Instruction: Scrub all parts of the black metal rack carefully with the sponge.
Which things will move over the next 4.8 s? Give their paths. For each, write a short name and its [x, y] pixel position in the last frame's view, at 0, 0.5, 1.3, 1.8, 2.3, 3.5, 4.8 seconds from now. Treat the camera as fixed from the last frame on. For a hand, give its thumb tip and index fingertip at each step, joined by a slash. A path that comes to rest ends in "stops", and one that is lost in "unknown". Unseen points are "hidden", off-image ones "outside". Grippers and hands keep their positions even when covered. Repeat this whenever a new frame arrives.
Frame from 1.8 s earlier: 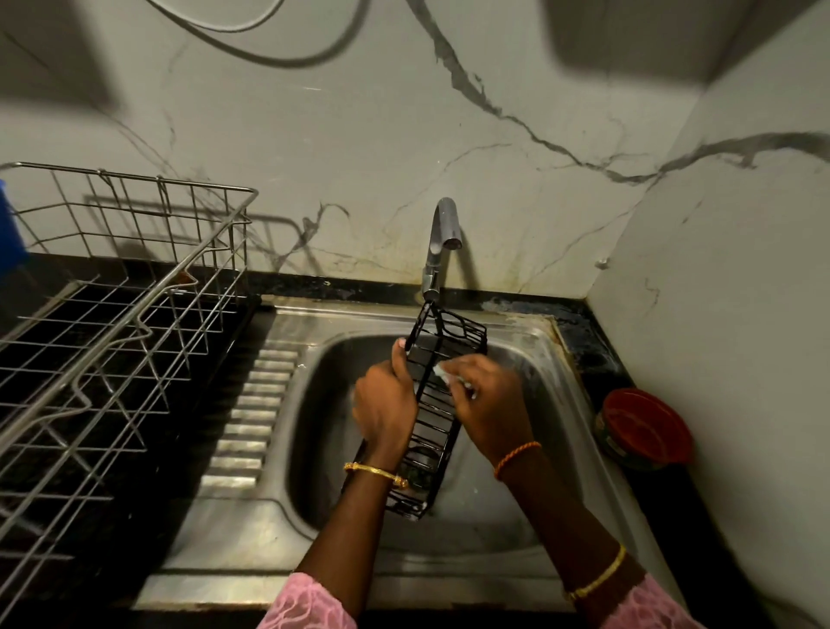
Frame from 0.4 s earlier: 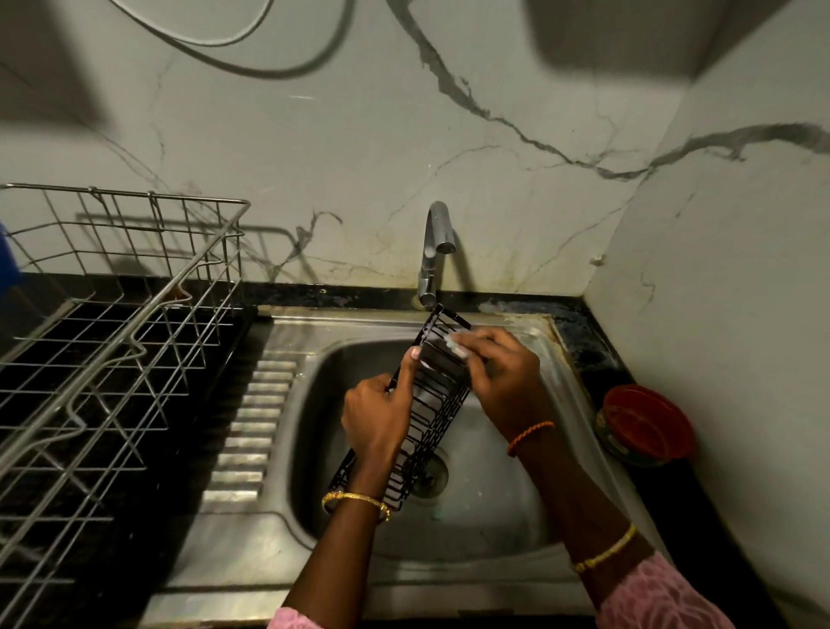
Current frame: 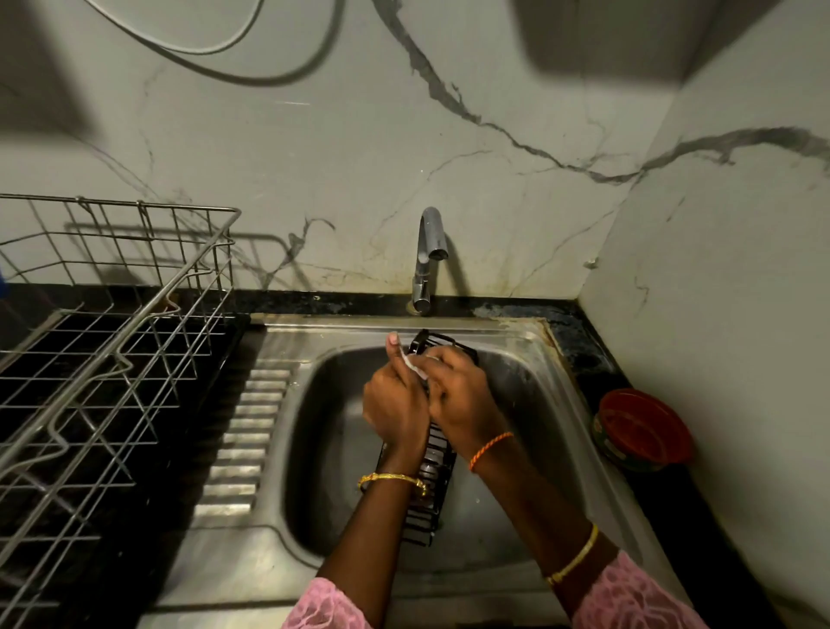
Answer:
black metal wire rack: [425, 438] [413, 431] [412, 425] [415, 428] [419, 437] [414, 442] [420, 432]
small green soapy sponge: [416, 368] [427, 341] [448, 375] [469, 387] [432, 354] [428, 361] [446, 398]
left hand: [394, 338]/[421, 381] [387, 339]/[416, 391] [383, 335]/[412, 387] [377, 343]/[402, 392] [383, 348]/[411, 397] [381, 358]/[388, 405] [380, 370]/[391, 411]
right hand: [422, 369]/[411, 360] [428, 338]/[417, 330] [446, 373]/[442, 363] [474, 380]/[465, 371] [430, 352]/[416, 344] [447, 352]/[427, 342] [469, 404]/[442, 389]

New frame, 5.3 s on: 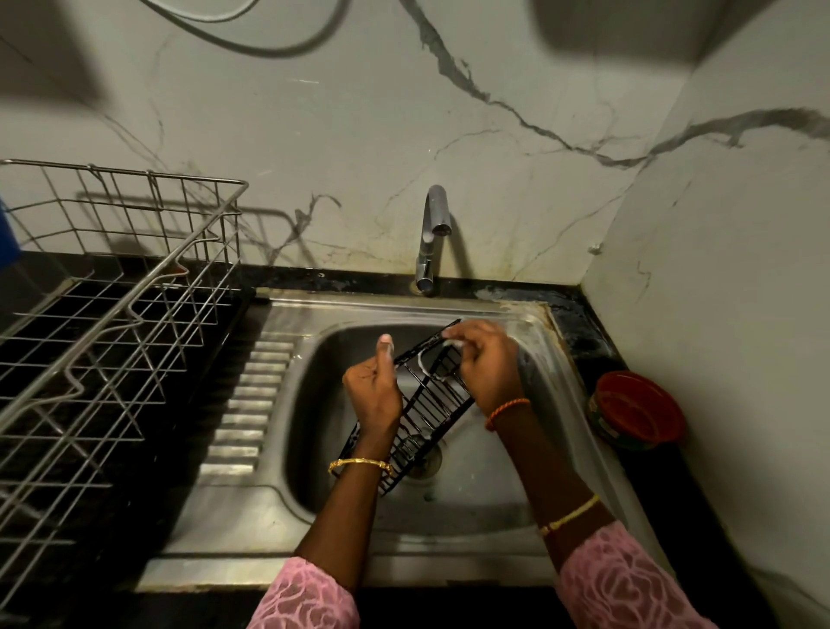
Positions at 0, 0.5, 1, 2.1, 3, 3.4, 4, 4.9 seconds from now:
black metal wire rack: [418, 407] [407, 413] [409, 414] [407, 404] [401, 390] [398, 390] [398, 390] [427, 402]
small green soapy sponge: [454, 341] [425, 332] [405, 357] [440, 373] [437, 337] [438, 353] [431, 322] [458, 358]
left hand: [389, 342]/[394, 378] [380, 338]/[388, 378] [377, 333]/[394, 374] [350, 330]/[379, 352] [348, 325]/[380, 349] [331, 329]/[368, 345] [338, 325]/[372, 347] [405, 329]/[413, 358]
right hand: [471, 340]/[446, 331] [442, 332]/[421, 322] [416, 353]/[401, 346] [449, 378]/[443, 368] [435, 337]/[432, 326] [439, 360]/[436, 350] [436, 324]/[434, 314] [461, 355]/[453, 347]

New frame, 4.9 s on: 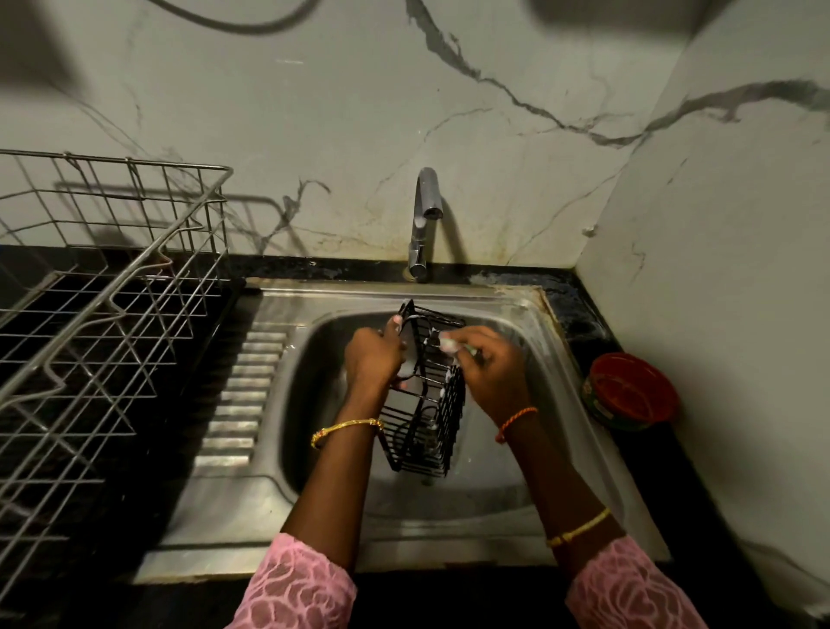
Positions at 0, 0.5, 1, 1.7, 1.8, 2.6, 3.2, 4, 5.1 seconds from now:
black metal wire rack: [421, 388] [417, 379] [417, 374] [417, 370] [419, 369] [427, 379] [419, 372] [412, 410] [427, 397]
small green soapy sponge: [451, 344] [458, 348] [466, 352] [447, 334] [453, 334] [459, 331] [457, 330] [434, 363] [420, 347]
left hand: [398, 315]/[407, 345] [399, 315]/[402, 345] [396, 310]/[401, 351] [394, 312]/[391, 361] [395, 311]/[392, 360] [407, 320]/[392, 372] [404, 333]/[381, 380] [383, 306]/[404, 357] [359, 322]/[384, 358]
right hand: [455, 340]/[447, 333] [470, 344]/[455, 335] [486, 350]/[469, 338] [465, 333]/[448, 323] [470, 334]/[453, 326] [465, 326]/[460, 317] [463, 328]/[458, 320] [440, 360]/[430, 350] [440, 342]/[422, 329]

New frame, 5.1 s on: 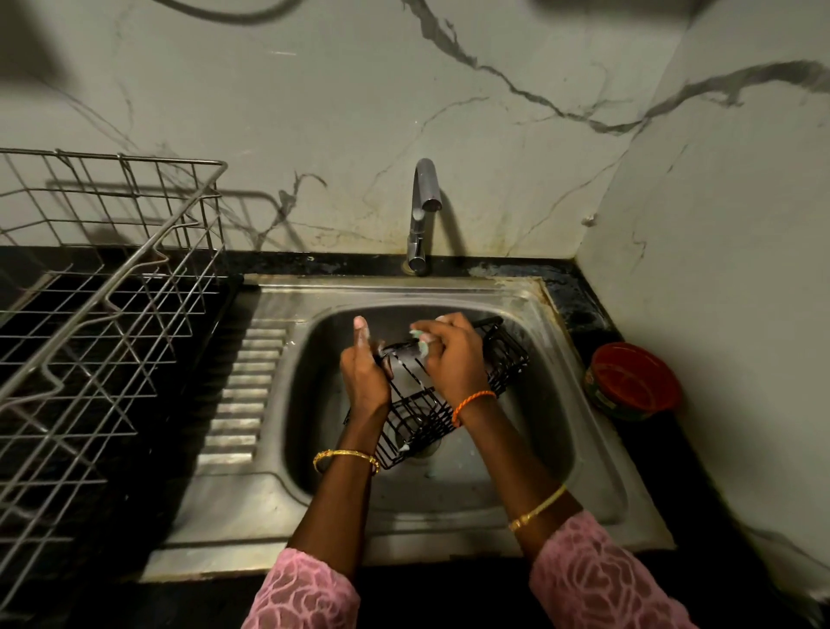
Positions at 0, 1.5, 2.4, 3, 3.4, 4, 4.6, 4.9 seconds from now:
black metal wire rack: [431, 392] [423, 390] [417, 359] [418, 365] [403, 361] [400, 364] [407, 377] [413, 379]
small green soapy sponge: [421, 341] [445, 394] [450, 374] [410, 316] [435, 349] [422, 339] [439, 317] [412, 329]
left hand: [360, 318]/[386, 353] [379, 325]/[377, 370] [354, 308]/[360, 342] [358, 314]/[366, 346] [343, 318]/[348, 346] [357, 316]/[364, 352] [347, 309]/[360, 332] [350, 311]/[362, 347]
right hand: [442, 336]/[424, 324] [437, 400]/[435, 398] [435, 373]/[435, 369] [405, 314]/[405, 308] [435, 344]/[433, 337] [429, 341]/[420, 333] [454, 318]/[434, 313] [434, 333]/[409, 330]

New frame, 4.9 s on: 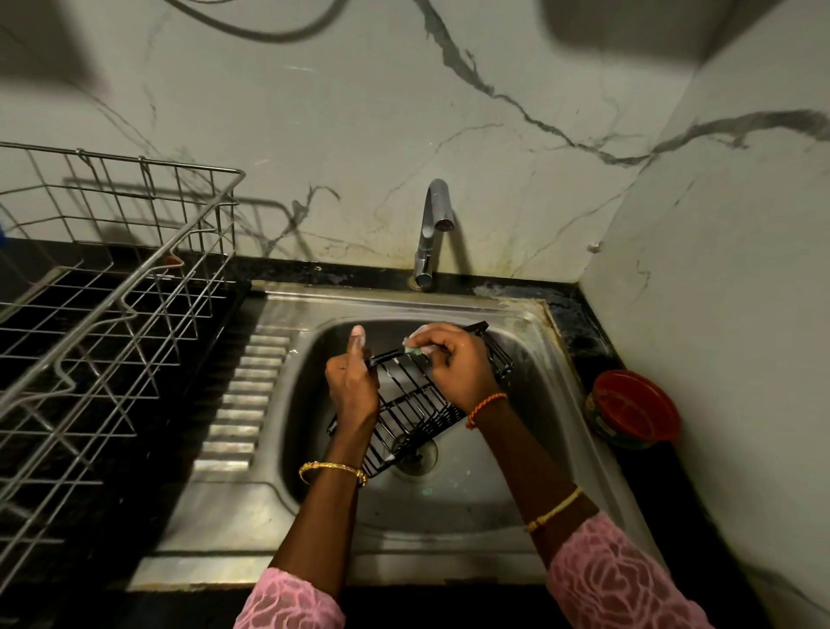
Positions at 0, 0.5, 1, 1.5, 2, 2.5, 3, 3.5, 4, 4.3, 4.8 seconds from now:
black metal wire rack: [416, 396] [409, 395] [413, 376] [405, 381] [401, 374] [404, 376] [422, 392] [431, 391] [432, 399] [428, 379] [419, 368]
small green soapy sponge: [418, 345] [444, 353] [466, 364] [430, 319] [446, 371] [440, 366] [473, 324] [500, 365] [474, 364] [483, 380] [445, 338]
left hand: [358, 324]/[367, 361] [372, 337]/[372, 373] [359, 326]/[360, 361] [356, 326]/[357, 356] [355, 329]/[360, 357] [365, 329]/[368, 360] [386, 331]/[382, 366] [382, 338]/[380, 371] [424, 328]/[399, 375] [414, 326]/[395, 374] [407, 326]/[394, 374]
right hand: [438, 351]/[414, 346] [457, 358]/[439, 353] [469, 359]/[464, 356] [427, 317]/[418, 310] [450, 378]/[441, 369] [443, 376]/[432, 367] [466, 321]/[470, 316] [488, 361]/[492, 361] [467, 358]/[461, 353] [480, 383]/[480, 373] [457, 343]/[446, 332]

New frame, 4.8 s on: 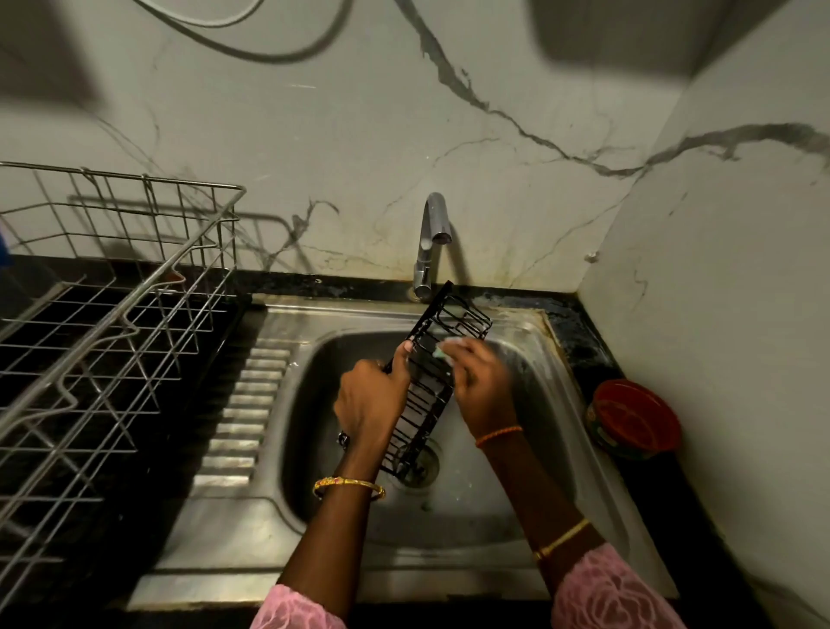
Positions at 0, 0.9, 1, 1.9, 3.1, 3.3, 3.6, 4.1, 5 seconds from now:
black metal wire rack: [419, 381] [436, 395] [442, 401] [435, 407] [433, 405] [433, 408] [423, 399] [425, 401] [443, 405]
small green soapy sponge: [445, 350] [455, 370] [426, 372] [481, 323] [481, 383] [466, 364] [490, 388] [456, 334] [476, 338]
left hand: [407, 339]/[395, 387] [407, 340]/[412, 390] [401, 337]/[411, 386] [417, 350]/[403, 399] [419, 354]/[402, 407] [416, 354]/[403, 407] [399, 349]/[390, 400] [407, 350]/[398, 401] [438, 339]/[433, 383]
right hand: [457, 355]/[446, 344] [455, 380]/[445, 368] [426, 386]/[415, 375] [491, 334]/[483, 323] [493, 390]/[485, 375] [481, 375]/[469, 362] [499, 399]/[494, 384] [468, 339]/[461, 331] [489, 343]/[472, 331]

